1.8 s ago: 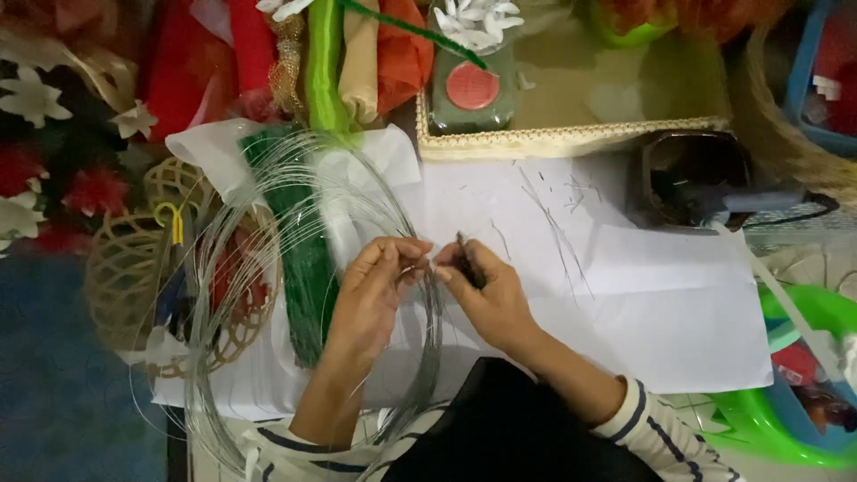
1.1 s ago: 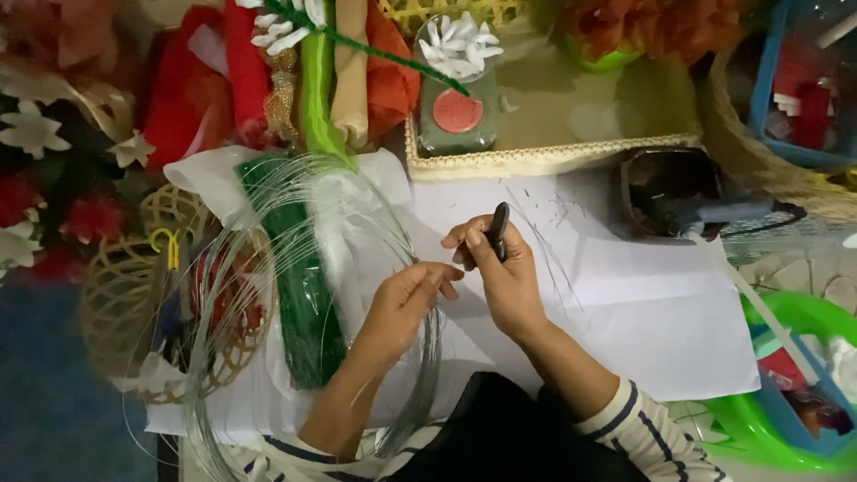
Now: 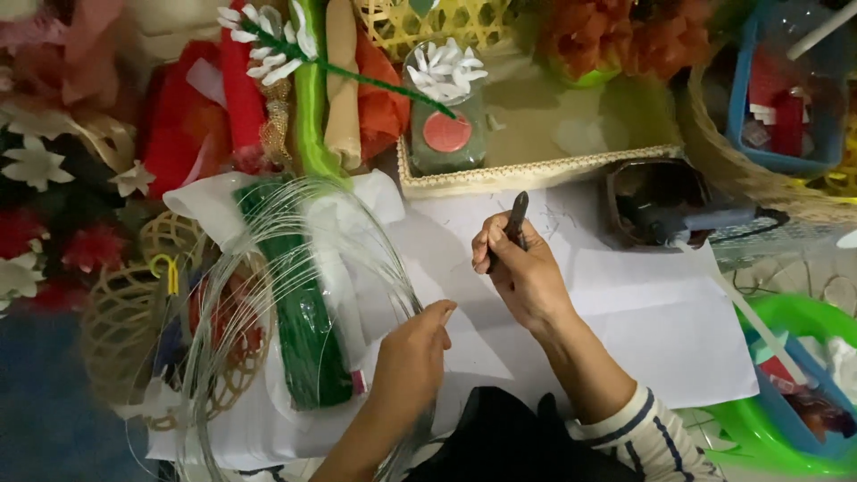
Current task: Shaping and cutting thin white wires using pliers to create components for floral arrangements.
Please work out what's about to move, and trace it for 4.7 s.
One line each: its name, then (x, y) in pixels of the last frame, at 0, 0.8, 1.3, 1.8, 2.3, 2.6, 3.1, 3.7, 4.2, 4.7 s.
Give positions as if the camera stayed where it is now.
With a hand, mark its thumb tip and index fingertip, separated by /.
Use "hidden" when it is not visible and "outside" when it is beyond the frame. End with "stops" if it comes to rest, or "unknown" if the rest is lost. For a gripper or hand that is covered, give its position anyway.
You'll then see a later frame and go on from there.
black pliers: (513, 225) (532, 282) (537, 240) (532, 235) (536, 237) (533, 234) (525, 239) stops
coil of thin silvery wire: (303, 337) (278, 349) (284, 347) (293, 334) (296, 338) (296, 339) (294, 346) (290, 351) (293, 342) (288, 348)
left hand: (431, 334)/(454, 308) (393, 345)/(400, 312) (396, 322)/(411, 299) (432, 280)/(447, 274) (425, 292)/(439, 284) (427, 291)/(438, 284) (416, 304)/(419, 297) (406, 309)/(415, 304) (430, 270)/(448, 281) (419, 264)/(437, 275)
right hand: (490, 230)/(491, 240) (526, 281)/(518, 270) (528, 257)/(544, 257) (534, 246)/(541, 249) (525, 250)/(524, 247) (525, 248)/(526, 245) (517, 252)/(518, 244) (522, 250)/(520, 255) (521, 251)/(519, 248) (515, 248)/(523, 240)

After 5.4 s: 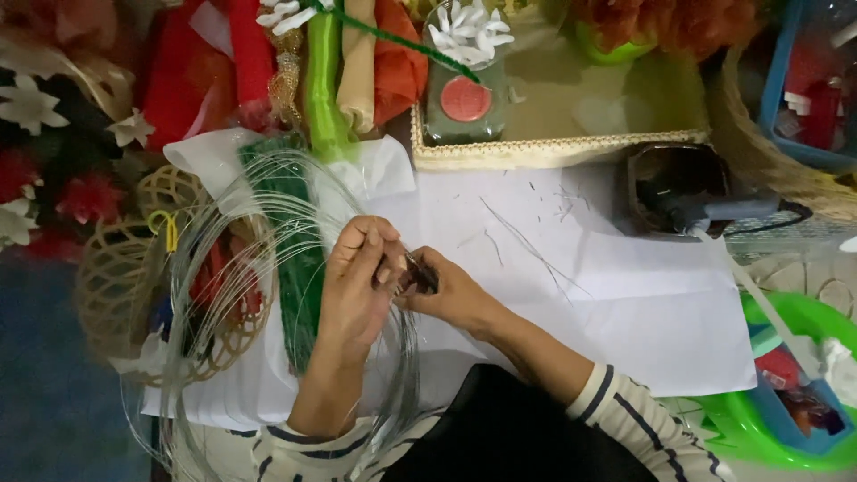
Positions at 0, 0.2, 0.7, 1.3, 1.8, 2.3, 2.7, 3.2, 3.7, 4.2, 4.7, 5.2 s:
black pliers: (420, 273) (424, 268) (425, 279) (466, 256) (479, 243) (516, 212) (515, 211) (564, 197) (544, 238) (559, 227) (546, 223) (516, 212)
coil of thin silvery wire: (289, 321) (292, 318) (287, 323) (290, 314) (292, 313) (293, 313) (294, 311) stops
short cut wire piece: (516, 232) (516, 232) (516, 232) (516, 232) (516, 232) hidden hidden hidden hidden hidden (524, 215) (495, 242)
left hand: (374, 228)/(391, 237) (345, 228)/(354, 236) (393, 213)/(414, 218) (409, 319)/(413, 314) (413, 319)/(411, 292) (396, 328)/(411, 309) (462, 261)/(474, 257) (446, 252)/(463, 259) (458, 242)/(478, 246) (465, 242)/(480, 241) stops
right hand: (396, 303)/(400, 275) (404, 303)/(407, 282) (389, 298)/(395, 291) (434, 268)/(440, 270) (448, 249)/(458, 253) (485, 217)/(492, 221) (484, 212)/(489, 215) (530, 204)/(536, 203) (545, 253)/(553, 249) (557, 240)/(561, 236) (512, 233)/(515, 233) (483, 226)/(487, 227)

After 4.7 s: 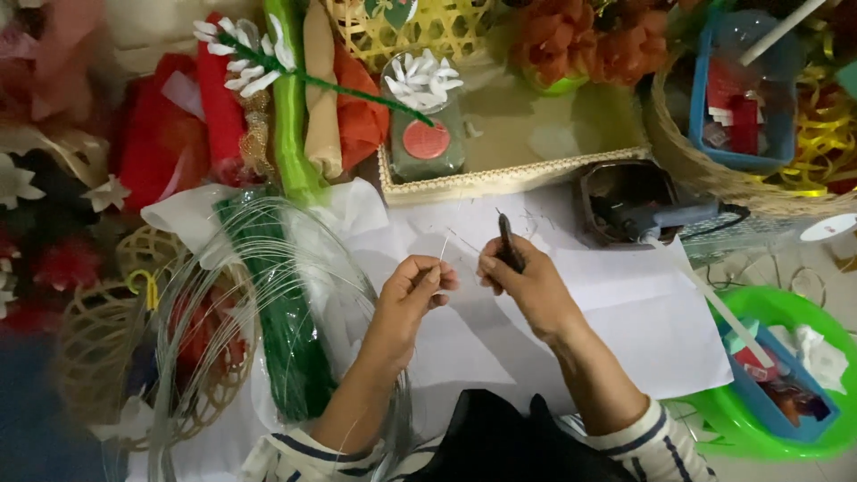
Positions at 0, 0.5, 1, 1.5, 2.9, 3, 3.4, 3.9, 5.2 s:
black pliers: (509, 245) (480, 238) (479, 238) (477, 240) (471, 317) (479, 303) (480, 248) (475, 256) (487, 262)
short cut wire piece: (466, 245) (451, 270) (448, 266) (449, 262) (450, 264) (450, 262) (451, 271) (432, 291) (463, 294)
left hand: (435, 271)/(446, 268) (437, 269)/(448, 270) (440, 270)/(450, 271) (443, 270)/(449, 272) (446, 272)/(451, 270) (445, 277)/(449, 272) (446, 280)/(452, 280) (402, 318)/(404, 300) (407, 326)/(420, 319)
right hand: (478, 258)/(482, 258) (451, 254)/(455, 255) (447, 254)/(452, 250) (444, 256)/(452, 249) (450, 323)/(449, 326) (456, 306)/(452, 306) (451, 254)/(448, 248) (446, 256)/(443, 261) (464, 270)/(460, 270)

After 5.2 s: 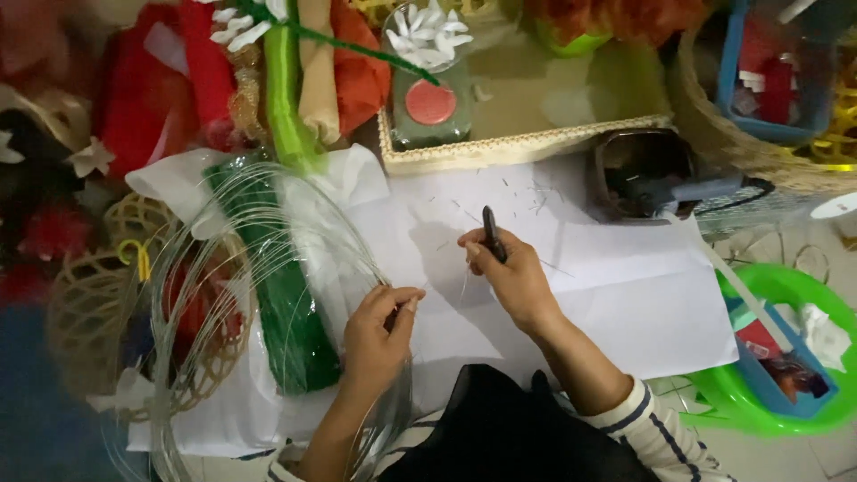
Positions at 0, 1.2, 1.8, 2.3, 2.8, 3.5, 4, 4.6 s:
black pliers: (493, 236) (488, 284) (439, 291) (430, 292) (436, 297) (438, 299) (436, 299) (439, 309)
short cut wire piece: (467, 269) (505, 231) stops
right hand: (469, 243)/(465, 244) (476, 292)/(476, 285) (447, 304)/(453, 300) (443, 307)/(442, 298) (437, 305)/(443, 318) (430, 304)/(449, 316) (432, 301)/(452, 319) (435, 312)/(465, 338)

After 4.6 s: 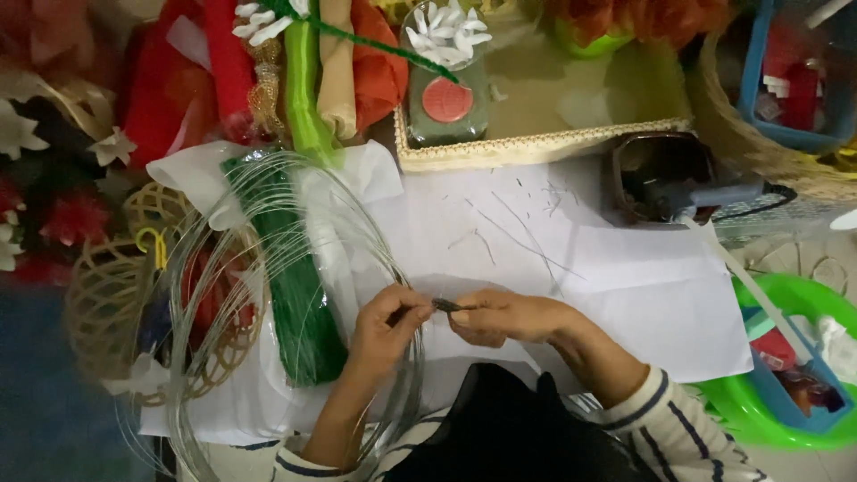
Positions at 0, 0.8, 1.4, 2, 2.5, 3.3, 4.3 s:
black pliers: (450, 307) (447, 298) (444, 288) (457, 302) (538, 258) (501, 249) (443, 285)
short cut wire piece: hidden hidden hidden (459, 292) (526, 240) (495, 217) (535, 240)
left hand: (427, 301)/(428, 308) (422, 298)/(427, 303) (418, 293)/(425, 297) (418, 288)/(423, 298) (417, 290)/(423, 298) (403, 303)/(411, 299) (358, 307)/(360, 302)
right hand: (446, 309)/(475, 337) (446, 307)/(474, 329) (443, 296)/(455, 304) (458, 306)/(469, 329) (533, 279)/(531, 260) (525, 256)/(518, 252) (435, 295)/(424, 284)

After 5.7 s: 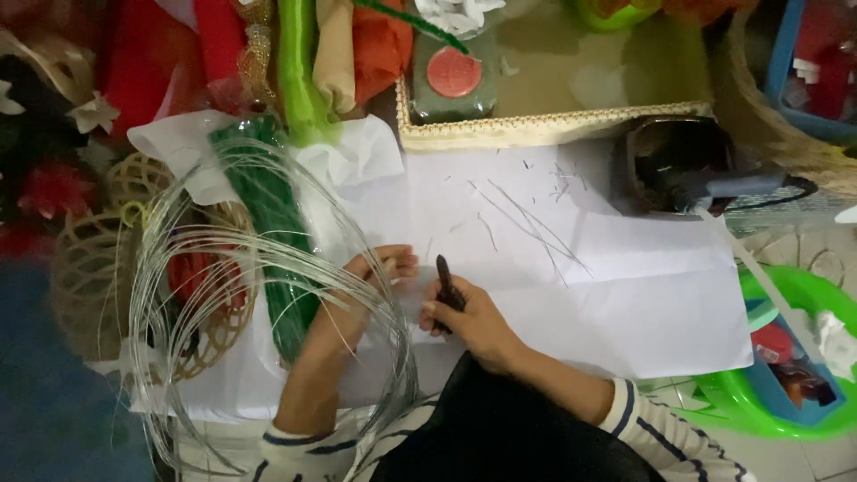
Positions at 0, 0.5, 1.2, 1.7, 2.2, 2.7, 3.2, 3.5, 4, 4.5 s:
black pliers: (447, 289) (471, 252) (503, 228) (498, 225) (508, 210) (538, 174) (544, 156) (557, 149) (527, 157) (547, 151)
coil of thin silvery wire: (274, 315) (273, 317) (283, 297) (288, 299) (290, 292) stops
left hand: (393, 256)/(407, 246) (403, 308)/(402, 273) (325, 272)/(337, 262) (470, 306)/(470, 269) (456, 254)/(460, 248) (446, 250)/(456, 264) (456, 260)/(465, 268) (451, 248)/(459, 261) (452, 251)/(463, 259) (455, 257)/(468, 262)
right hand: (422, 304)/(423, 300) (442, 262)/(444, 259) (479, 232)/(480, 233) (473, 230)/(471, 231) (475, 215)/(473, 212) (512, 175)/(505, 185) (521, 163)/(517, 172) (530, 153)/(518, 149) (493, 168)/(498, 167) (515, 157)/(518, 160)

